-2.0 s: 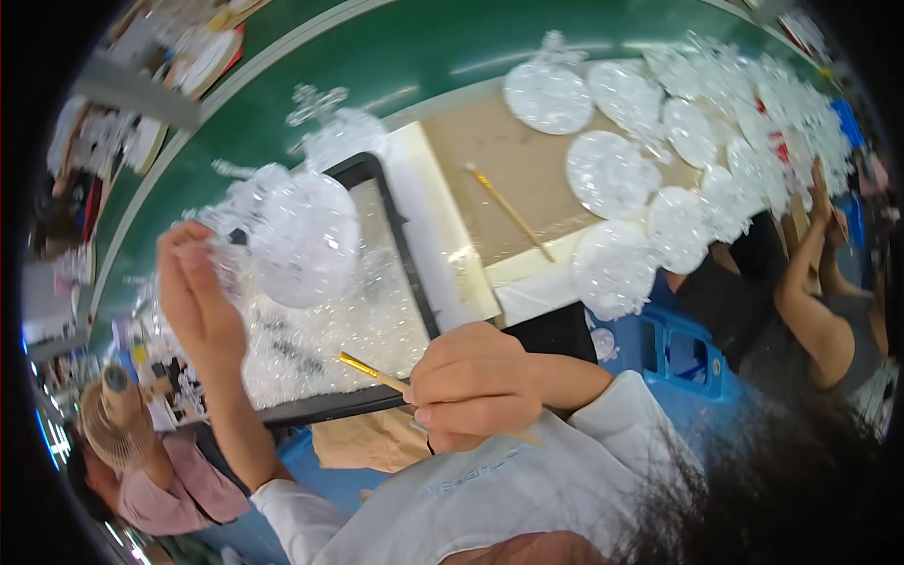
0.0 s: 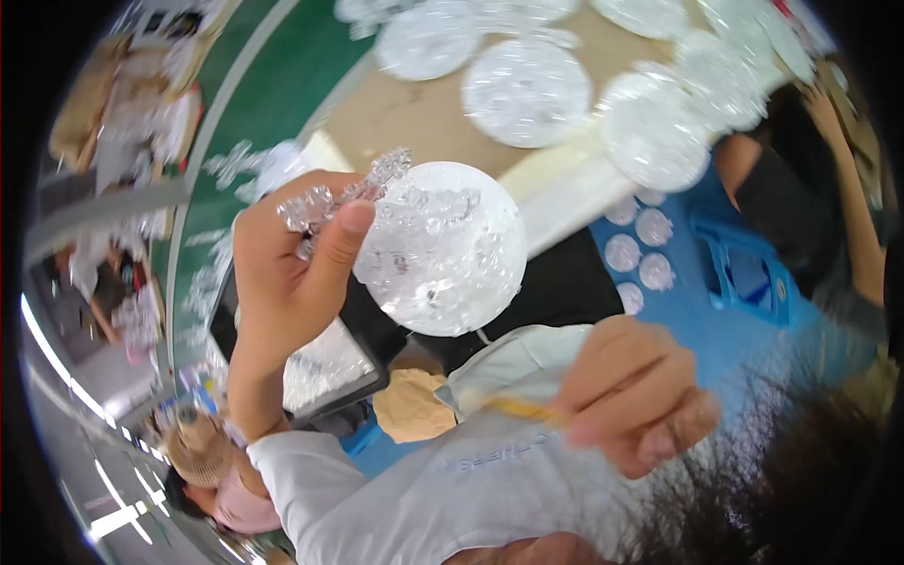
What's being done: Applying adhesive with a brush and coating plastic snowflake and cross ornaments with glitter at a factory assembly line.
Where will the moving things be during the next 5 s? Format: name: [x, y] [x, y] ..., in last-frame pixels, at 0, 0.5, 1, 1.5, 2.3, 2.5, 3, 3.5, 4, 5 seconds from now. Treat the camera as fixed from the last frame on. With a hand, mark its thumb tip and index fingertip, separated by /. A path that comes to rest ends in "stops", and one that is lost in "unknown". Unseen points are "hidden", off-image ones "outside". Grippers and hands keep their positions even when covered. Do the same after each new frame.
wooden brush with gold ferrule: [565, 417] [306, 362] [297, 372] [303, 375] [302, 380] [308, 381] [309, 381] [318, 381] [316, 384] [300, 381]
clear cross ornament on round base: [435, 246] [242, 360] [244, 359] [237, 364] [226, 368] [224, 366] [222, 364] [210, 369] stops
left hand: [369, 205]/[363, 201] [227, 320]/[223, 329] [241, 331]/[231, 329] [240, 340]/[229, 335] [234, 348]/[226, 341] [235, 350]/[225, 342] [238, 350]/[223, 342] [225, 348]/[218, 342] [223, 349]/[214, 342] [192, 323]/[191, 315]
right hand: [590, 475]/[621, 445] [294, 365]/[291, 357] [302, 379]/[290, 374] [307, 388]/[292, 382] [300, 393]/[299, 383] [309, 402]/[309, 390] [310, 387]/[304, 386] [317, 380]/[309, 381] [319, 391]/[312, 390] [307, 398]/[302, 388]

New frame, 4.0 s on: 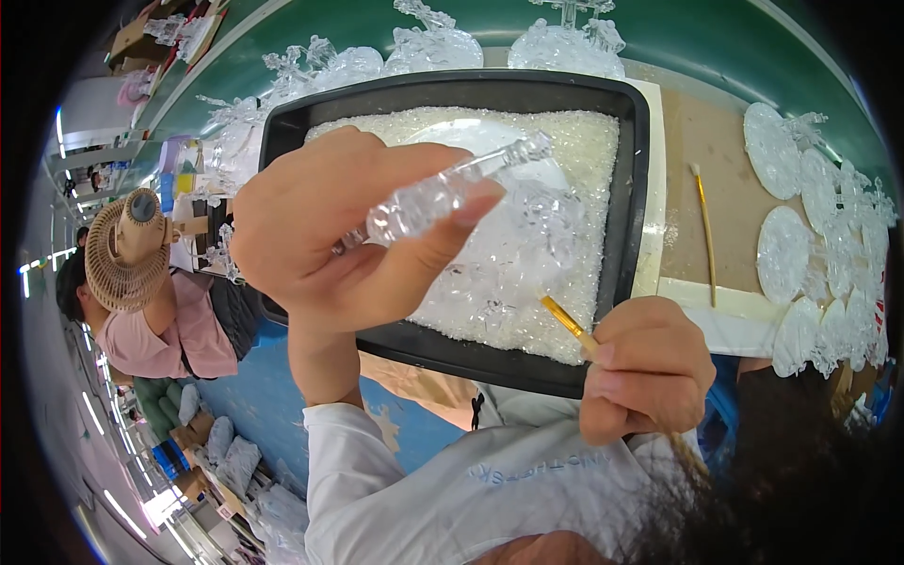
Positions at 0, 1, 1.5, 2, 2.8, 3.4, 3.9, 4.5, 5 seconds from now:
wooden brush with gold ferrule: [619, 376] [582, 352] [561, 353] [568, 375] [595, 401] [605, 397] [664, 385] [629, 280] [602, 321]
clear cross ornament on round base: [487, 226] [440, 212] [475, 198] [443, 209] hidden outside stops
clear cross ornament on round base: [565, 49] [565, 49] [565, 49] [565, 49] [565, 49] [565, 49] outside [479, 198] [517, 224]
left hand: [482, 192]/[431, 152] [428, 79]/[418, 65] [447, 115]/[427, 64] [416, 102]/[410, 57] unknown
right hand: [591, 378]/[604, 380] [565, 378]/[583, 365] [524, 352]/[534, 347] [519, 400]/[558, 371] [559, 387]/[568, 387] [584, 372]/[590, 377] [646, 386]/[640, 369] [597, 266]/[622, 262] [562, 294]/[573, 295]

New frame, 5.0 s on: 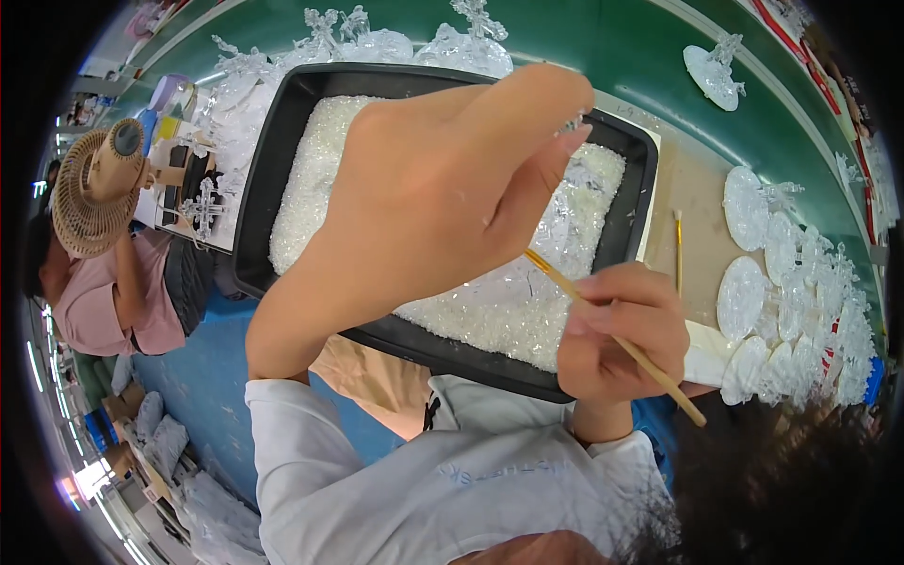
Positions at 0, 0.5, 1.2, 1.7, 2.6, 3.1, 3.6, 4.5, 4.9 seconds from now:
wooden brush with gold ferrule: [610, 328] [613, 330] [607, 336] [617, 327] [612, 345] [608, 345] [616, 339] [633, 339] [615, 349]
clear cross ornament on round base: [544, 233] [520, 233] [515, 231] [520, 238] [523, 232] [508, 212] [510, 206] [496, 225] [502, 232]
left hand: [565, 136]/[574, 113] [545, 126]/[554, 100] [518, 121]/[524, 87] [530, 138]/[539, 109] [547, 149]/[547, 111] [515, 115]/[510, 78] [516, 103]/[510, 71] [468, 113]/[463, 72] [458, 154]/[456, 115]
right hand: [573, 302]/[592, 302] [570, 303]/[583, 305] [575, 311]/[594, 312] [582, 306]/[601, 304] [588, 315]/[589, 317] [568, 321]/[587, 322] [585, 313]/[604, 318] [600, 328]/[632, 334] [575, 328]/[606, 332]

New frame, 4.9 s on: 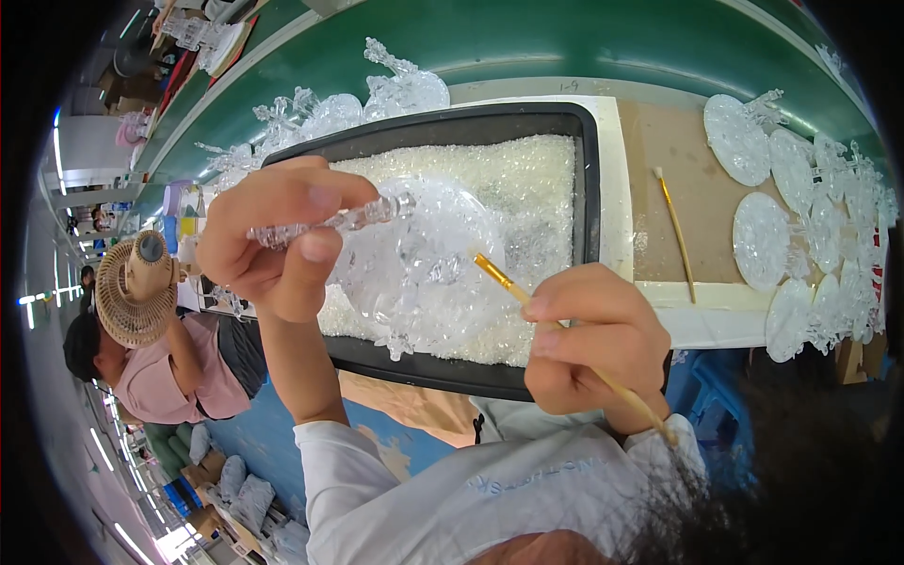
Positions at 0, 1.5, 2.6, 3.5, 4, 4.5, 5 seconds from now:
wooden brush with gold ferrule: [572, 345] [563, 345] [531, 353] [531, 363] [516, 360] [509, 361] [537, 396]
clear cross ornament on round base: [421, 263] [437, 219] [472, 215] [480, 211] [482, 211] [477, 215] [458, 198]
left hand: [322, 230]/[317, 198] [367, 140]/[356, 134] [392, 165]/[362, 154] [395, 166]/[363, 157] [395, 168]/[368, 157] [395, 172]/[368, 161] [401, 188]/[371, 178]
right hand: [532, 331]/[547, 331] [538, 353]/[554, 339] [511, 350]/[505, 354] [508, 353]/[502, 356] [486, 364]/[479, 348] [490, 342]/[475, 341] [496, 405]/[517, 390]

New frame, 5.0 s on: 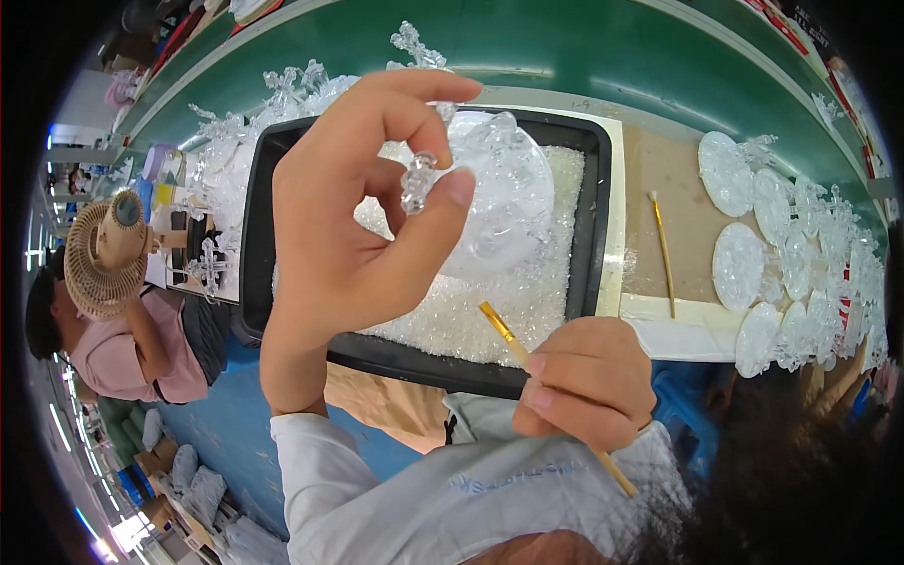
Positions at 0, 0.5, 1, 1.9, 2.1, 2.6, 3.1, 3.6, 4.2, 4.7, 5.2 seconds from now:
wooden brush with gold ferrule: [554, 391] [568, 376] [585, 402] [576, 372] [573, 363] [596, 348] [572, 338] [563, 341] [542, 363] [534, 351] [531, 356]
clear cross ornament on round base: [487, 194] [490, 208] [559, 35] [632, 51] stops
clear cross ornament on round base: [420, 59] [420, 59] [420, 59] [420, 59] [467, 55] [502, 401] [403, 276] [437, 277] [450, 273] [455, 277] [462, 282]
left hand: [450, 172]/[427, 155] [445, 192]/[429, 174] outside [400, 49]/[433, 37] [425, 20]/[429, 17] [392, 78]/[383, 65] [410, 176]/[410, 149] [395, 186]/[388, 154] [408, 201]/[394, 173] [414, 204]/[402, 180] [424, 204]/[417, 185]
right hand: [510, 401]/[537, 385] [522, 375]/[556, 377] [529, 422]/[573, 416] [545, 353]/[562, 369] [539, 346]/[554, 354] [561, 336]/[579, 334] [553, 337]/[571, 331] [540, 342]/[563, 338] [508, 358]/[523, 352] [500, 359]/[499, 341] [502, 345]/[505, 331]

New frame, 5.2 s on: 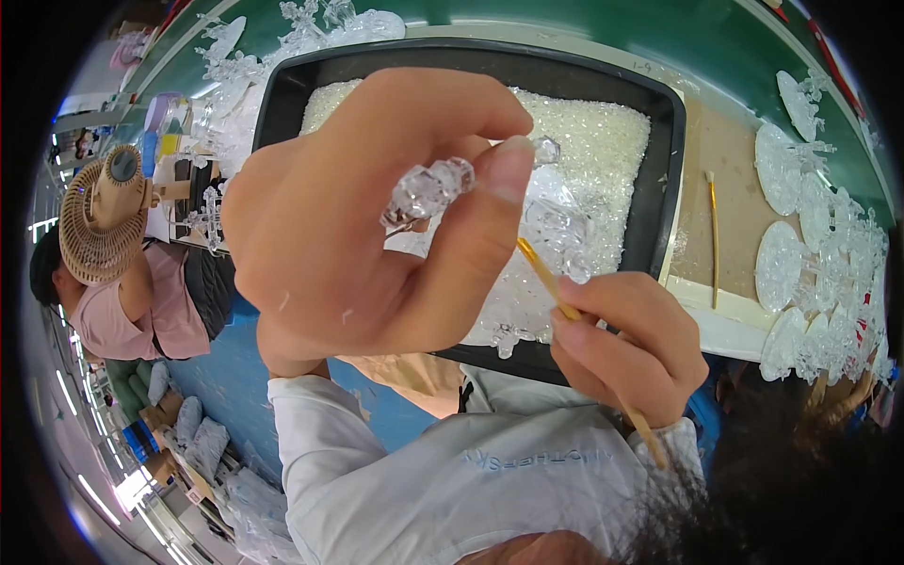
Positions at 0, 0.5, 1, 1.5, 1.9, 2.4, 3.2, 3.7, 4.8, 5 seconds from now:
wooden brush with gold ferrule: [593, 345] [585, 351] [591, 350] [593, 345] [613, 353] [610, 363] [606, 371] [592, 386] [632, 369] [634, 365]
clear cross ornament on round base: [534, 251] [532, 249] [535, 253] [534, 248] [537, 248] [536, 240] [535, 231] [508, 220] [482, 217] [482, 217]
left hand: [501, 142]/[490, 116] [492, 130]/[479, 103] [503, 131]/[480, 104] [493, 125]/[472, 95] [491, 129]/[479, 99] [482, 142]/[490, 115] [478, 139]/[477, 111] [453, 133]/[439, 110] [380, 85]/[382, 83] [370, 86]/[381, 80]
right hand: [555, 326]/[570, 315] [550, 318]/[576, 334] [551, 316]/[577, 322] [556, 348]/[577, 335] [586, 335]/[613, 345] [575, 341]/[604, 353] [557, 375]/[592, 369] [539, 388]/[573, 377] [593, 348]/[624, 360] [592, 344]/[626, 359]

